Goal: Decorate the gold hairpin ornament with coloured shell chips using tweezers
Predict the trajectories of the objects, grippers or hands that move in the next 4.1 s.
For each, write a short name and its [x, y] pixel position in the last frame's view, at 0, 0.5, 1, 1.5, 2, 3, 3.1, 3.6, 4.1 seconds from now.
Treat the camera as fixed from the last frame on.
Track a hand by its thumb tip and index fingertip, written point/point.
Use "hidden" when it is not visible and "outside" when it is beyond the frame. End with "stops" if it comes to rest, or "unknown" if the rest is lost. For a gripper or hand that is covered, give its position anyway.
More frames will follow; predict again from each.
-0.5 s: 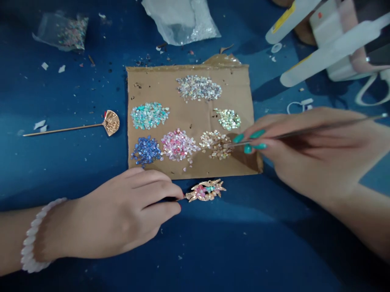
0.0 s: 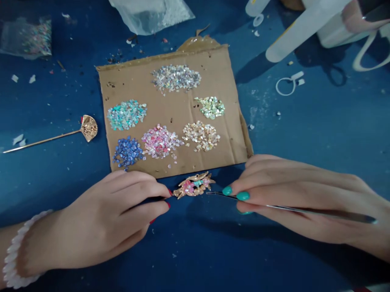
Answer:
gold hairpin with ornate shell-decorated head: [194, 186] [194, 186] [194, 186] [194, 185] [194, 186] [192, 187] [192, 188] [193, 196] [193, 194]
metal tweezers: [291, 208] [289, 214] [287, 219] [284, 218] [279, 217] [271, 214] [269, 211] [276, 165] [273, 146]
left hand: [148, 209]/[168, 210] [149, 210]/[167, 209] [147, 209]/[167, 208] [149, 208]/[169, 208] [150, 208]/[170, 208] [150, 212]/[167, 209] [151, 212]/[168, 210] [156, 212]/[172, 204] [150, 206]/[160, 192]

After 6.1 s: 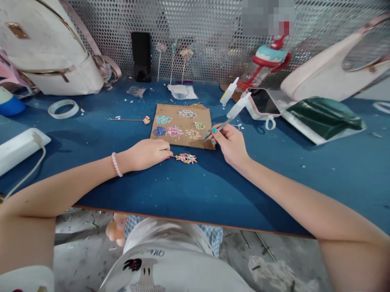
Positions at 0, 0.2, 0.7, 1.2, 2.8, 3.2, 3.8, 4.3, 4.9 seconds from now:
gold hairpin with ornate shell-decorated head: [185, 158] [187, 155] [188, 146] [187, 149] [184, 151] [184, 153] [182, 161] stops
metal tweezers: hidden [218, 130] [218, 131] hidden hidden hidden [211, 136] stops

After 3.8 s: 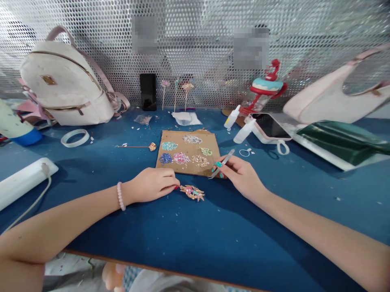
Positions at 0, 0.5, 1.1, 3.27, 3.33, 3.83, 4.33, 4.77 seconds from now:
gold hairpin with ornate shell-decorated head: [192, 192] [191, 193] [192, 195] [196, 189] [196, 189] [201, 200] [202, 205] [203, 214]
metal tweezers: [222, 163] [222, 163] [222, 164] [220, 167] [220, 168] [212, 173] [205, 178] [204, 181]
left hand: [175, 191]/[177, 184] [176, 192]/[177, 186] [176, 192]/[178, 186] [178, 192]/[180, 182] [178, 191]/[180, 182] [181, 195]/[183, 187] [181, 197]/[184, 192] [181, 201]/[186, 198]

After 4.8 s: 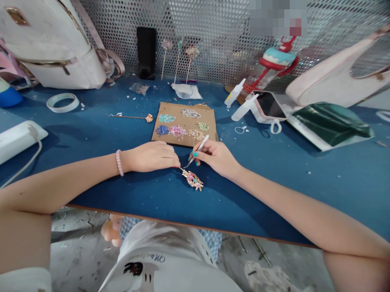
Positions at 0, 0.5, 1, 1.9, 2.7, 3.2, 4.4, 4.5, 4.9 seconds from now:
metal tweezers: [197, 152] [197, 153] [197, 153] [197, 154] [197, 156] [199, 159] [201, 155] [199, 156] [198, 158]
right hand: [190, 153]/[185, 149] [190, 155]/[186, 154] [190, 156]/[193, 157] [190, 157]/[192, 160] [191, 158]/[192, 160] [190, 161]/[189, 165] [194, 158]/[195, 157] [193, 159]/[194, 158] [192, 162]/[193, 162]

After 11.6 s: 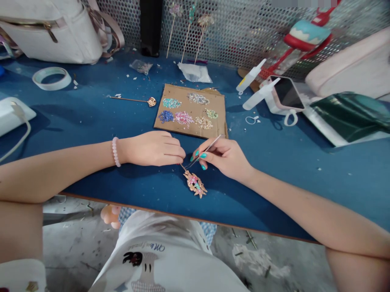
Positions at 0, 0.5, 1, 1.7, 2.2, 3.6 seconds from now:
right hand: [198, 156]/[197, 157] [196, 164]/[195, 159] [197, 163]/[196, 160] [198, 160]/[197, 163] [199, 157]/[198, 159] [197, 156]/[198, 158]

